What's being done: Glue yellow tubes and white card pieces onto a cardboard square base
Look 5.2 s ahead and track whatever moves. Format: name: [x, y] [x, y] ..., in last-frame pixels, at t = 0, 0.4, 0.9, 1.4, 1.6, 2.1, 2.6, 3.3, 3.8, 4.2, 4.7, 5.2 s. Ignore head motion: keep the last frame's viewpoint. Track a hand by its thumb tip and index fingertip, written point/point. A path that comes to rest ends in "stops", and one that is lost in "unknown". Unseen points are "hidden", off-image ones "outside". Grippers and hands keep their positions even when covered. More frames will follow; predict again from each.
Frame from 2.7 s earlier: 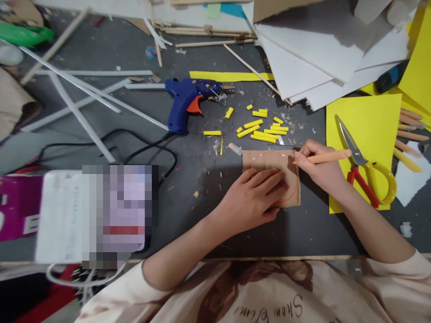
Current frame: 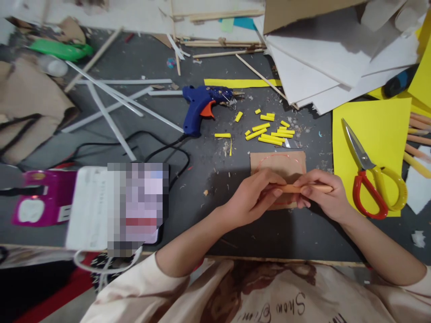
orange marker pen: [302, 188] [390, 113] [392, 128] stops
translucent marker cap: hidden [377, 94] [390, 107] stops
cardboard square with red circle: [278, 178] [280, 180] [277, 172] [278, 167] stops
blue hot glue gun: [203, 99] [203, 99] [203, 99] [203, 99] [203, 99] [203, 99] [203, 99] [203, 99] [202, 96] [198, 77] [230, 131] [243, 148]
short yellow paper tube: [247, 133] [247, 133] [247, 133] [246, 129] [245, 128] [303, 166] [300, 170] [309, 169] [304, 180] [307, 172] [299, 156] [297, 157]
left hand: [281, 190]/[285, 185] [289, 199]/[291, 172] [286, 197]/[297, 184] [285, 198]/[297, 185] [288, 199]/[297, 187] [252, 185]/[259, 155] [252, 185]/[256, 157] [258, 184]/[250, 137] [210, 120]/[187, 96] [201, 108]/[168, 91] [247, 150]/[236, 149] [253, 160]/[247, 154]
right hand: [297, 190]/[293, 189] [402, 136]/[401, 121] [297, 128]/[292, 132] [249, 129]/[248, 132] [249, 125]/[249, 129] [305, 166]/[303, 169] [302, 172]/[297, 171] [309, 173]/[307, 173] [304, 182]/[304, 183] [306, 176]/[309, 175] [296, 159]/[297, 155] [295, 161]/[298, 161]

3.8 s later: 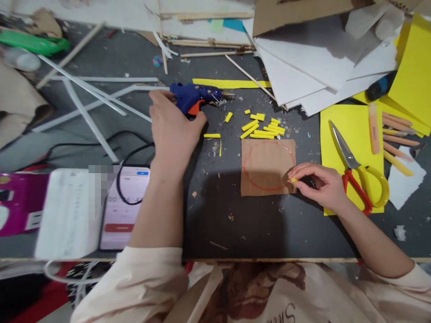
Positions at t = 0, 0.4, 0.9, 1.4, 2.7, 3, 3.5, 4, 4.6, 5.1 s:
blue hot glue gun: [191, 96] [186, 77] [218, 132] [233, 148] [236, 150] [237, 149] [221, 135] stops
short yellow paper tube: [294, 180] [296, 172] [288, 156] [286, 158] [285, 158] [286, 158] [278, 176] [273, 188] stops
left hand: [200, 120]/[175, 96] [190, 109]/[154, 90] [237, 151]/[226, 150] [243, 160]/[237, 155] [243, 161]/[241, 162] [243, 162]/[240, 162] [236, 147]/[227, 147] stops
right hand: [294, 182]/[294, 183] [296, 176]/[299, 175] [286, 159]/[287, 156] [285, 161]/[288, 161] [286, 161]/[287, 162] [287, 160]/[288, 161] [282, 177]/[278, 179] [275, 190]/[271, 190] stops

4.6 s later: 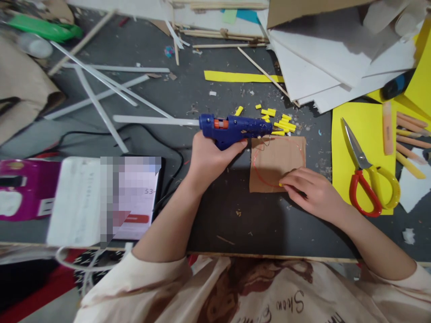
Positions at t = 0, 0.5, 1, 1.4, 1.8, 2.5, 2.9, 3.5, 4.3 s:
blue hot glue gun: [233, 128] [233, 128] [223, 123] [191, 105] [174, 101] [200, 106] [230, 127] [242, 139] [244, 141]
short yellow paper tube: [258, 106] [258, 106] [258, 106] [258, 106] [256, 103] [292, 142] [297, 151] stops
left hand: [245, 140]/[235, 145] [245, 140]/[236, 145] [241, 134]/[232, 140] [222, 117]/[213, 117] [209, 111]/[197, 115] [227, 122]/[220, 124] [249, 140]/[240, 142] [253, 153]/[242, 152] [250, 153]/[239, 151]
right hand: [284, 186]/[279, 187] [282, 185]/[280, 187] [291, 178]/[284, 179] [275, 114]/[268, 119] [263, 103]/[260, 109] [287, 133]/[287, 142] [294, 152]/[297, 148] stops

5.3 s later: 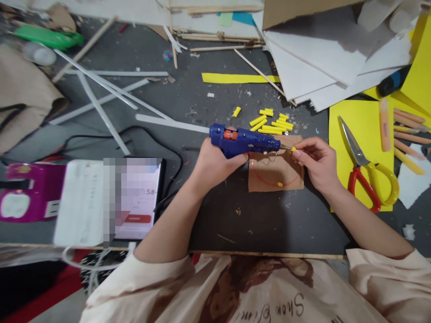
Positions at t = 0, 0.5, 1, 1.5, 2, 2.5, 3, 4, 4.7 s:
blue hot glue gun: [242, 141] [243, 141] [220, 121] [221, 121] [220, 121] [221, 121] [221, 121] [202, 110] [191, 106]
short yellow paper tube: [294, 149] [294, 147] [283, 172] [280, 174] stops
left hand: [248, 153]/[239, 148] [248, 152]/[238, 147] [237, 135]/[230, 139] [238, 134]/[230, 138] [238, 134]/[229, 140] [239, 134]/[230, 138] [238, 134]/[230, 139] [226, 123]/[218, 127] [219, 119]/[211, 123]
right hand: [291, 151]/[295, 150] [291, 150]/[296, 148] [283, 173]/[284, 175] [284, 174]/[280, 179] [284, 177]/[279, 180] [283, 174]/[279, 177] [282, 174]/[278, 178] [292, 129]/[286, 132] [286, 121]/[279, 121]

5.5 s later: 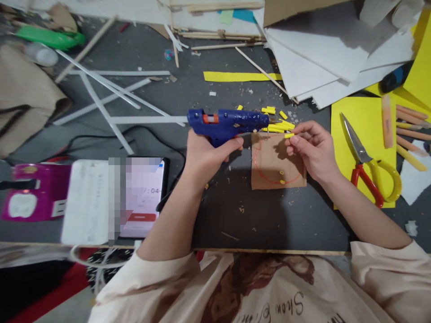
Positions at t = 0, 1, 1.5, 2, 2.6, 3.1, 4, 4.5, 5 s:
blue hot glue gun: [226, 124] [231, 129] [230, 129] [231, 129] [209, 112] stops
short yellow paper tube: [290, 135] [291, 134] [290, 134] [290, 134] [275, 169] [276, 169] hidden hidden [273, 171]
left hand: [241, 139]/[234, 141] [242, 145]/[236, 143] [241, 144]/[234, 144] [243, 144]/[236, 143] [229, 128]/[223, 130] [231, 127]/[224, 129] [230, 128]/[226, 131] [231, 128]/[225, 131] [231, 129]/[219, 126]
right hand: [288, 136]/[294, 134] [290, 139]/[294, 135] [289, 138]/[293, 135] [288, 138]/[293, 135] [280, 169]/[281, 172] [284, 170]/[279, 177] [277, 171]/[276, 180] [274, 172]/[273, 180] [280, 119]/[275, 119]

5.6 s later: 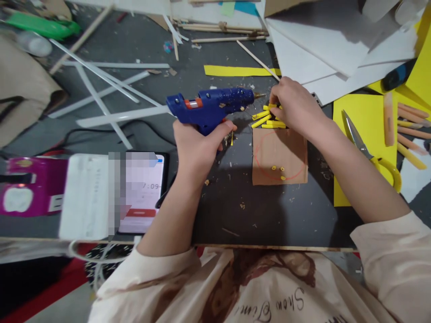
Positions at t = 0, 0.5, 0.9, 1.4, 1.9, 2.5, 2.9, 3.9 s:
blue hot glue gun: [209, 106] [212, 107] [230, 120] [234, 124] stops
short yellow paper tube: [273, 106] [278, 96] [292, 126] [289, 131] stops
left hand: [231, 124]/[218, 120] [234, 124]/[227, 124] [244, 137]/[236, 138] [246, 141]/[238, 139] stops
right hand: [277, 108]/[271, 112] [274, 100]/[278, 103] [287, 131]/[290, 131] [286, 135]/[282, 131] [286, 134]/[283, 131] [287, 134]/[285, 131] [288, 134]/[286, 131] [286, 134]/[288, 131]

